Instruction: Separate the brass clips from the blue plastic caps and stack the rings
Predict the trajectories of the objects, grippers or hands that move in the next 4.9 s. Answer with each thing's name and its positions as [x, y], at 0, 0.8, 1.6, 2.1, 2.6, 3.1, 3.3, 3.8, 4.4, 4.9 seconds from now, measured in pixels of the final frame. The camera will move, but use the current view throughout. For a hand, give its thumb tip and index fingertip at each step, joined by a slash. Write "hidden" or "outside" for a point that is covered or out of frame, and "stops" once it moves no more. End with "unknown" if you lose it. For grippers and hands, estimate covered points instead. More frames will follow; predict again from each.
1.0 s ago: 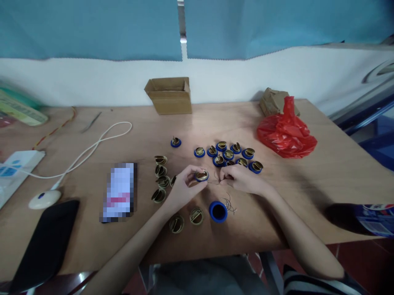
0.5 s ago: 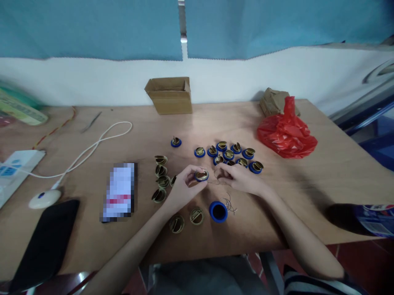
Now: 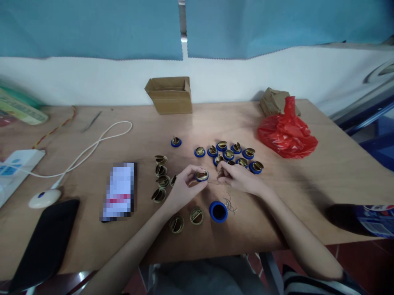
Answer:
left hand: [206, 183]/[202, 175] [206, 183]/[203, 175] [207, 183]/[202, 176] [211, 185]/[203, 170] [211, 185]/[206, 169] [211, 187]/[206, 169] [211, 188]/[204, 169] [208, 185]/[207, 168] [201, 183]/[207, 172] [203, 185]/[209, 174]
right hand: [220, 179]/[219, 175] [217, 180]/[219, 174] [214, 180]/[219, 177] [215, 179]/[223, 180] [211, 170]/[217, 177] [209, 173]/[212, 178] [209, 177]/[212, 179] [207, 185]/[213, 184] [207, 185]/[209, 186] [209, 186]/[214, 189]

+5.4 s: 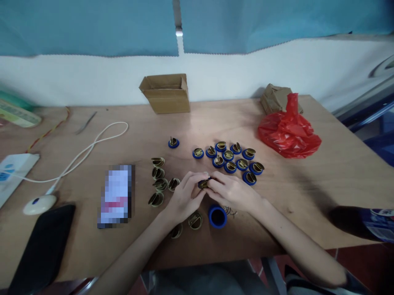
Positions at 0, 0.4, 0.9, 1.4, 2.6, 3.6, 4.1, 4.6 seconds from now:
brass drain core with blue ring: [204, 183] [206, 181] [208, 183] [203, 178] [205, 182] [205, 161] stops
left hand: [203, 186]/[208, 177] [205, 187]/[207, 174] [206, 190]/[211, 175] [205, 185]/[203, 171] [204, 177]/[206, 175] [200, 179]/[204, 180] [201, 183]/[206, 184] [203, 195]/[208, 195]
right hand: [208, 189]/[209, 189] [209, 184]/[207, 181] [213, 185]/[214, 177] [214, 170]/[210, 171] [202, 191]/[203, 180] [210, 168]/[205, 155] [212, 192]/[212, 188] [223, 227]/[208, 206]

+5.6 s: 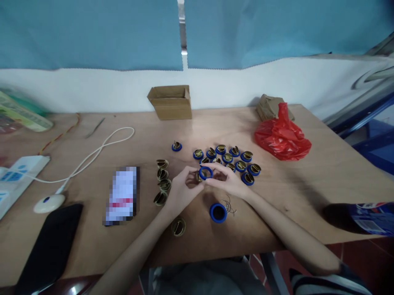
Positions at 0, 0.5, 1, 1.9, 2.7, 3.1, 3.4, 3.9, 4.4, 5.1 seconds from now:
brass drain core: [202, 175] [204, 176] [207, 173] [208, 176] [208, 177] [209, 178] [209, 179] [204, 185] [205, 178] [203, 181]
left hand: [204, 183]/[201, 173] [207, 183]/[203, 173] [203, 175]/[203, 166] [205, 176]/[206, 168] [209, 182]/[207, 172] [206, 177]/[210, 173] [207, 178]/[208, 176] stops
right hand: [206, 181]/[201, 166] [207, 183]/[201, 168] [209, 181]/[203, 165] [209, 183]/[202, 166] [214, 180]/[205, 172] [215, 180]/[206, 174] [215, 178]/[207, 175] [207, 180]/[209, 180] [235, 214]/[218, 194] [225, 202]/[230, 198]

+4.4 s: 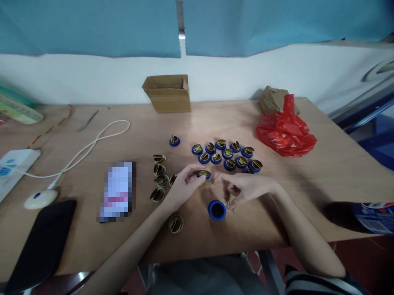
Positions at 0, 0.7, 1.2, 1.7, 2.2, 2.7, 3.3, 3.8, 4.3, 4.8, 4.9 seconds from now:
thin wire retaining clip: hidden [226, 195] [225, 197] [223, 194] [216, 172] [213, 173] stops
left hand: [206, 177]/[204, 170] [205, 176]/[204, 171] [204, 176]/[205, 172] [205, 176]/[205, 172] [208, 181]/[202, 168] [209, 182]/[203, 169] stops
right hand: [234, 212]/[217, 190] [224, 199]/[229, 195] [229, 199]/[228, 195] [227, 194]/[227, 195] [217, 169]/[217, 170] [213, 166]/[214, 171] [214, 169]/[213, 172] [214, 167]/[213, 165] [215, 166]/[214, 169] [213, 165]/[214, 173] [211, 166]/[213, 176]

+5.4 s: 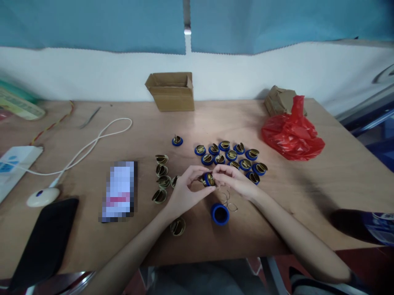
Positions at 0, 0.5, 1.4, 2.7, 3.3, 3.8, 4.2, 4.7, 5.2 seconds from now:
brass drain core: [209, 179] [210, 179] [209, 179] [211, 182] [200, 176] [217, 167] stops
blue plastic ring: [207, 179] [208, 179] [209, 179] [209, 182] [201, 175] [217, 169] stops
blue plastic ring: [220, 215] [220, 215] [220, 215] [220, 215] [220, 215] [220, 215] [220, 215] [220, 213] [184, 175]
left hand: [214, 188]/[208, 172] [214, 191]/[209, 170] [204, 185]/[214, 173] [215, 192]/[210, 172] [205, 180]/[203, 169] [209, 183]/[210, 164] [209, 188]/[212, 185] [227, 231]/[229, 209] [192, 181]/[186, 173]
right hand: [212, 175]/[214, 179] [210, 184]/[219, 185] [210, 187]/[212, 192] [212, 178]/[217, 174] [221, 162]/[225, 163] [224, 160]/[226, 164] [229, 204]/[225, 194] [228, 203]/[225, 194] [223, 203]/[227, 197]

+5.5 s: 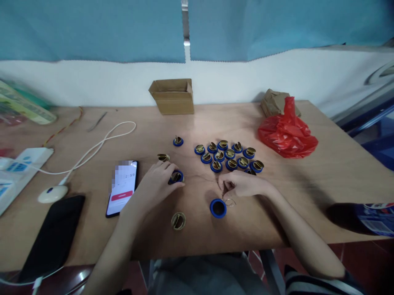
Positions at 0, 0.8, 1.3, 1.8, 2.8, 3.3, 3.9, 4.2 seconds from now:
blue plastic ring: [176, 177] [203, 174] [207, 176] [211, 173] [208, 169] [208, 168] [200, 167] [200, 167]
brass drain core: [176, 178] [202, 175] [206, 176] [211, 174] [209, 168] [208, 167] [200, 165] [199, 165]
left hand: [182, 181]/[177, 176] [208, 179]/[206, 170] [213, 183]/[209, 168] [207, 173]/[212, 169] [208, 175]/[208, 164] [207, 173]/[207, 165] [205, 173]/[199, 162] [206, 172]/[199, 162]
right hand: [222, 200]/[224, 194] [216, 181]/[216, 177] [212, 177]/[211, 178] [215, 174]/[214, 176] [213, 170]/[209, 164] [212, 172]/[210, 164] [221, 191]/[220, 182] [223, 199]/[222, 189]

